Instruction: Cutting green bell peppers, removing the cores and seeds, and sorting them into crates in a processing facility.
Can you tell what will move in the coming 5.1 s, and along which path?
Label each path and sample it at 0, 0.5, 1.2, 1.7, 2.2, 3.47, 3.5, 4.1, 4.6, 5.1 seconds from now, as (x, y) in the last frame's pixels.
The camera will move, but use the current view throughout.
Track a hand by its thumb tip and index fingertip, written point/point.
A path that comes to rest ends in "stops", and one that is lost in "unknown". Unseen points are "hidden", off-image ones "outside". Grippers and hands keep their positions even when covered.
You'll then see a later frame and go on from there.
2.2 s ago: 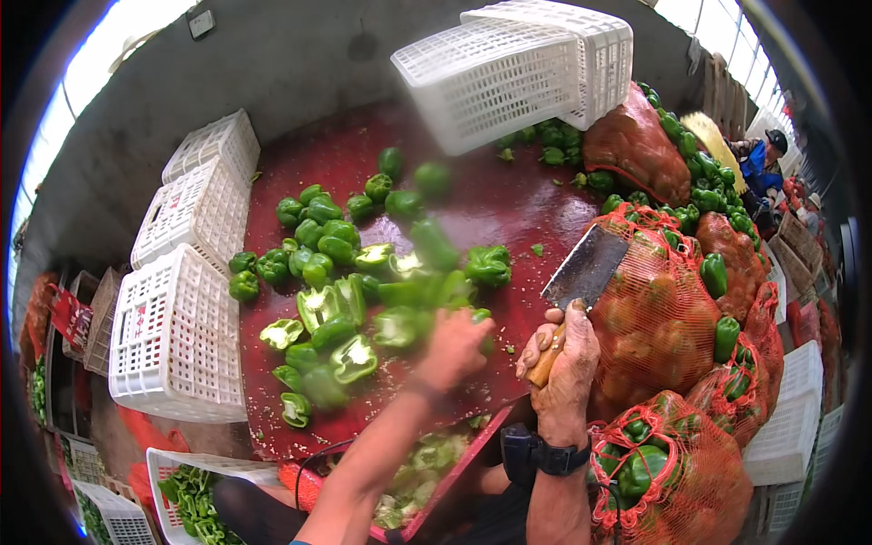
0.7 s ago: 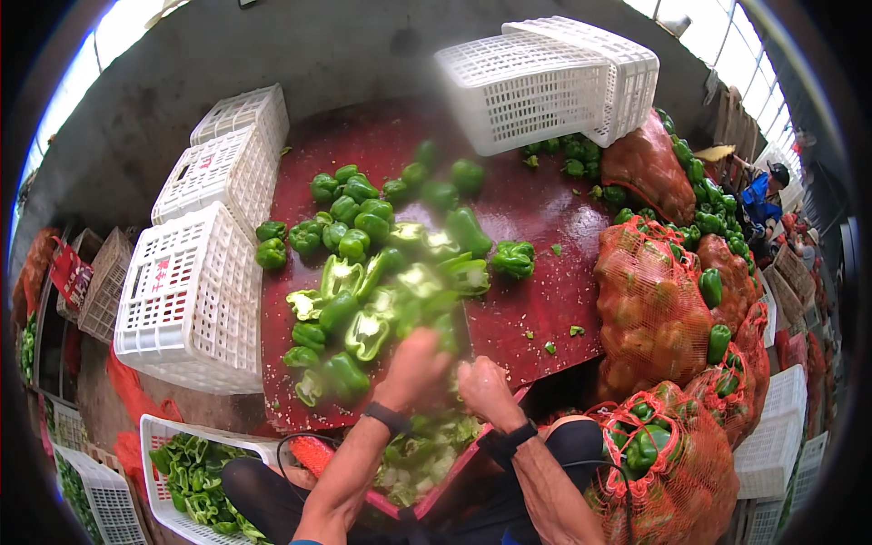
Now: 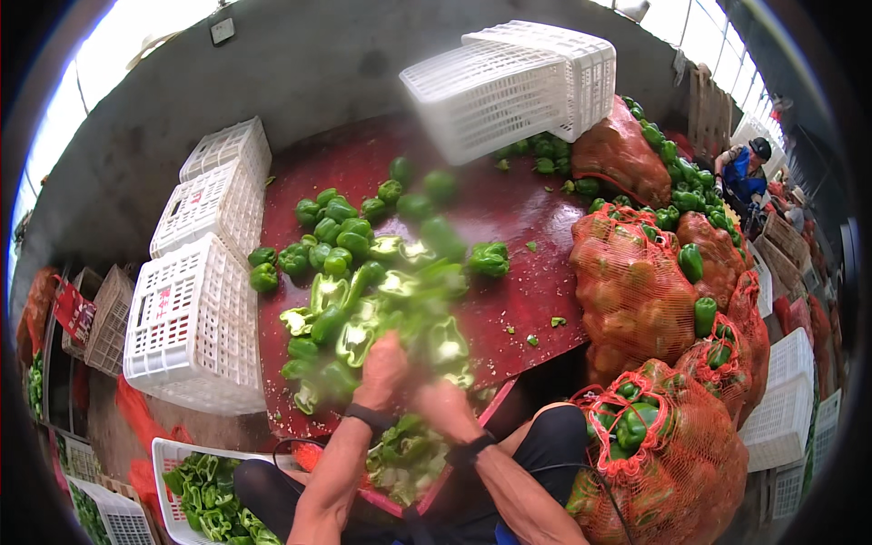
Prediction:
cleaver with wooden handle: (420, 365) (524, 256) (513, 266) (499, 262) (485, 281) (435, 220) (433, 220) (453, 207) (472, 236) (441, 228)
squat lobed green pepper: (488, 260) (488, 260) (488, 260) (488, 260) (474, 269) (422, 263) stops
left hand: (397, 347)/(395, 339) (373, 342)/(360, 320) (378, 345)/(368, 323) unknown
right hand: (424, 389)/(426, 400) (521, 277)/(524, 293) (520, 297)/(526, 300) (507, 290)/(514, 290) (486, 297)/(495, 302) (467, 251)/(465, 241) (464, 249)/(463, 240) (462, 228)/(472, 232) (480, 253)/(494, 259) (457, 253)/(463, 254)

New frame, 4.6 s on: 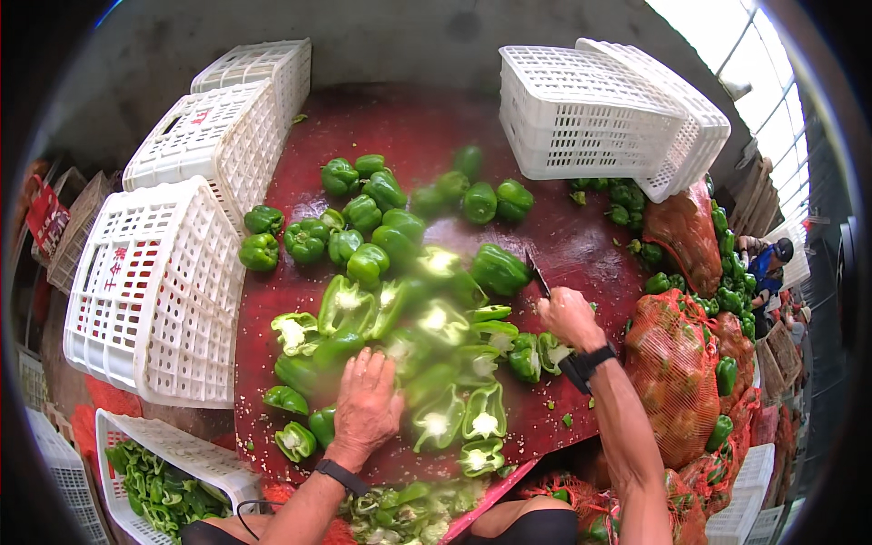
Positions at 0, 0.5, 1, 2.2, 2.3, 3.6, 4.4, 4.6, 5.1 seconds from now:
cleaver with wooden handle: (538, 277) (513, 260) (496, 263) (486, 277) (490, 276) (466, 199) (501, 209) (489, 197) (515, 200)
long green pepper: (500, 270) (486, 272) (482, 268) (471, 270) (470, 271) hidden hidden hidden hidden
small green pepper: (478, 203) (478, 203) (478, 203) (478, 203) (478, 203) (478, 203) (483, 209) (481, 197) (457, 200)
right hand: (543, 302)/(553, 311) (524, 299)/(529, 300) (503, 295)/(504, 297) (498, 305)/(504, 313) (496, 308)/(504, 314) (462, 224)/(465, 229) (488, 239)/(492, 244) (482, 220)/(482, 228) (513, 222)/(520, 222)

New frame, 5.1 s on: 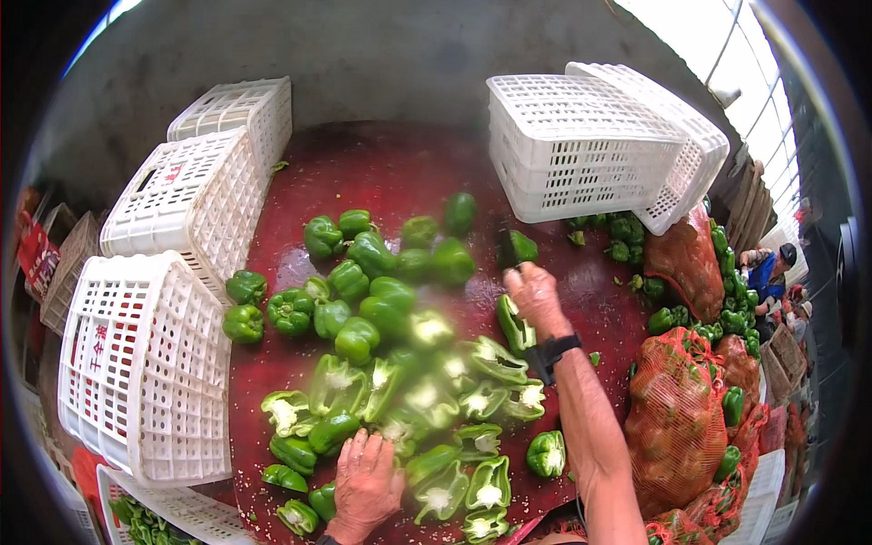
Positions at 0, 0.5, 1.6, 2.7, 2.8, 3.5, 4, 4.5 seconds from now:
cleaver with wooden handle: (508, 253) (523, 264) (507, 240) (496, 260) (492, 260) (411, 286) (398, 284) (364, 284)
round green pepper: (519, 248) (495, 265) (489, 258) (486, 253) (485, 255) hidden hidden hidden
right hand: (508, 278)/(514, 277) (533, 295)/(538, 298) (544, 286)/(537, 268) (508, 294)/(511, 290) (504, 300)/(505, 295) (448, 324)/(457, 314) (433, 302)/(440, 297) (389, 312)/(398, 313)

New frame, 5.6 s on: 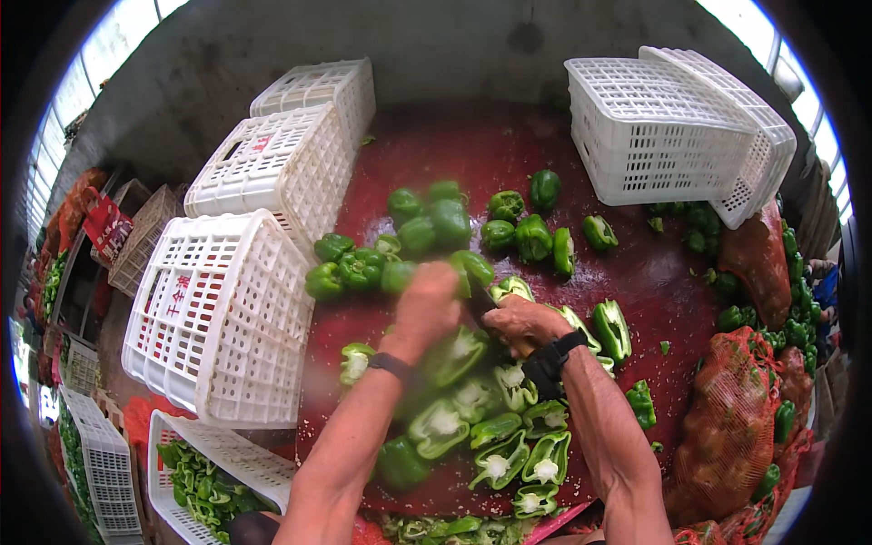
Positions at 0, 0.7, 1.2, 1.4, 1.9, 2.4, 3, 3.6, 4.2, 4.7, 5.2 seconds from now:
cleaver with wooden handle: (477, 293) (474, 276) (481, 276) (446, 302) (440, 304) (471, 316) (420, 266) (423, 263) (420, 268) (408, 284) (395, 269)
wrinkled green bell pepper: (361, 268) (361, 268) (361, 268) (361, 268) (361, 268) (361, 268) (361, 268) (361, 268) (361, 268) (367, 265) (383, 275)
smooth green bell pepper: (398, 277) (398, 277) (398, 277) (398, 277) (398, 277) (402, 268) (408, 272) (411, 275) (421, 270) hidden hidden
plump green bell pepper: (437, 302) (437, 302) (437, 302) (420, 306) (432, 304) (436, 303) hidden hidden hidden hidden hidden
large green bell pepper: (469, 272) (470, 268) (450, 273) (450, 273) (450, 273) hidden hidden hidden hidden hidden hidden
left hand: (454, 298)/(453, 278) (460, 292)/(455, 278) (405, 292)/(400, 275) (414, 308)/(405, 293) (424, 317)/(417, 308) (384, 286)/(384, 279) (398, 279)/(395, 274) (399, 277)/(399, 271) (399, 278)/(399, 277) (342, 263)/(343, 254) (365, 269)/(364, 254)
right hand: (483, 319)/(496, 330) (478, 309)/(481, 309) (500, 315)/(510, 323) (471, 343)/(486, 341) (463, 335)/(472, 336) (500, 343)/(514, 343) (426, 312)/(440, 311) (444, 330)/(441, 313) (416, 306)/(434, 303) (421, 331)/(436, 329) (402, 305)/(417, 308)

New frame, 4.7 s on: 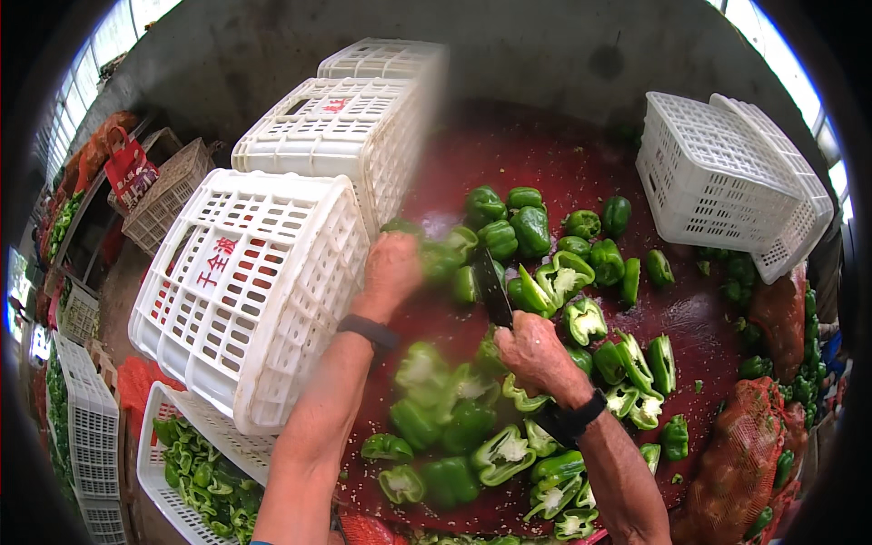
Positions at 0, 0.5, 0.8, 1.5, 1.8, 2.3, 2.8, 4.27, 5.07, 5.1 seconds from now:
cleaver with wooden handle: (492, 290) (472, 271) (466, 262) (483, 288) (452, 295) (439, 292) (430, 302) (460, 251) (472, 278) (479, 265)
bright green bell pepper: (394, 270) (394, 270) (394, 270) (400, 283) (418, 298) (415, 296) (417, 298) hidden hidden hidden
dark green bell pepper: (401, 228) (401, 228) (401, 228) (401, 228) (401, 228) (401, 228) (401, 228) (443, 263) (434, 270) (439, 270)
wrinkled green bell pepper: (436, 260) (451, 274) (454, 269) hidden hidden hidden hidden hidden hidden hidden
left hand: (412, 253)/(414, 245) (438, 265)/(438, 248) (439, 263)/(438, 248) (401, 289)/(395, 270) (410, 302)/(404, 278) (406, 298)/(399, 284) (391, 303)/(390, 288) (447, 283)/(435, 252) (425, 271)/(423, 250) (424, 269)/(424, 248)
right hand: (499, 343)/(512, 342) (476, 310)/(488, 316) (473, 314)/(480, 310) (500, 330)/(510, 332) (474, 338)/(483, 343) (457, 335)/(469, 333) (438, 346)/(447, 343) (466, 281)/(473, 287) (489, 313)/(488, 317) (495, 304)/(492, 310)

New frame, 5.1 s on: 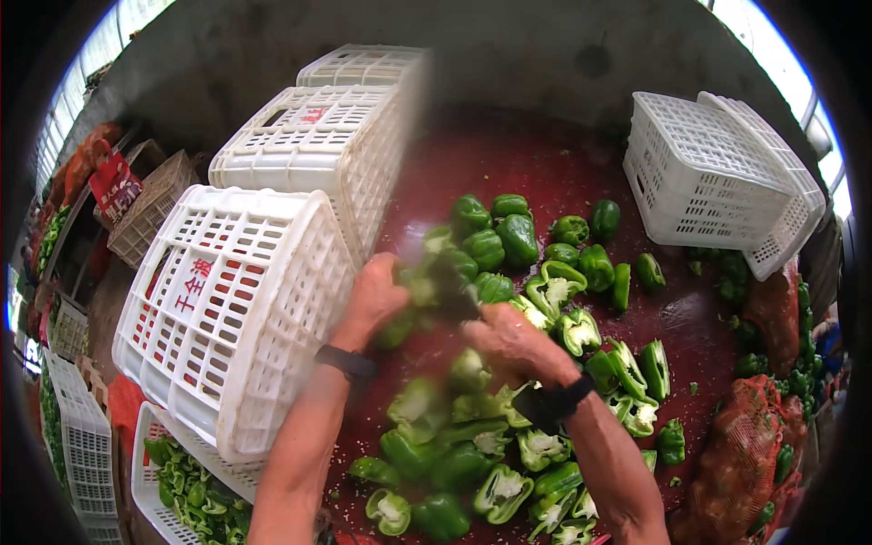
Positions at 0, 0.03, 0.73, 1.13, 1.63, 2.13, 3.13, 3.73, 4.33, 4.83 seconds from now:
cleaver with wooden handle: (456, 293) (463, 279) (523, 261) (508, 256) (492, 270) (543, 230) (521, 240) (518, 253) (539, 266) (524, 229)
blocky green bell pepper: (482, 249) (482, 249) (496, 264) (487, 262) (489, 261) hidden hidden hidden hidden hidden
stemmed dark green pepper: (470, 215) (470, 215) (470, 215) (470, 215) (470, 215) (470, 215) (470, 215) (470, 215) (474, 215) (489, 216)
left hand: (407, 286)/(405, 264) (406, 284)/(406, 262) (491, 266)/(484, 251) (474, 266)/(471, 251) (476, 264)/(472, 252) (489, 241)/(491, 229) (505, 231)/(503, 230) (507, 245)/(506, 241) (466, 210)/(461, 187) (482, 226)/(481, 214)
right hand: (475, 329)/(474, 332) (481, 320)/(478, 325) (522, 318)/(525, 311) (525, 298)/(533, 306) (499, 298)/(505, 297) (551, 269)/(556, 278) (510, 259)/(510, 264) (510, 282)/(505, 282) (543, 311)/(547, 313) (530, 263)/(533, 279)

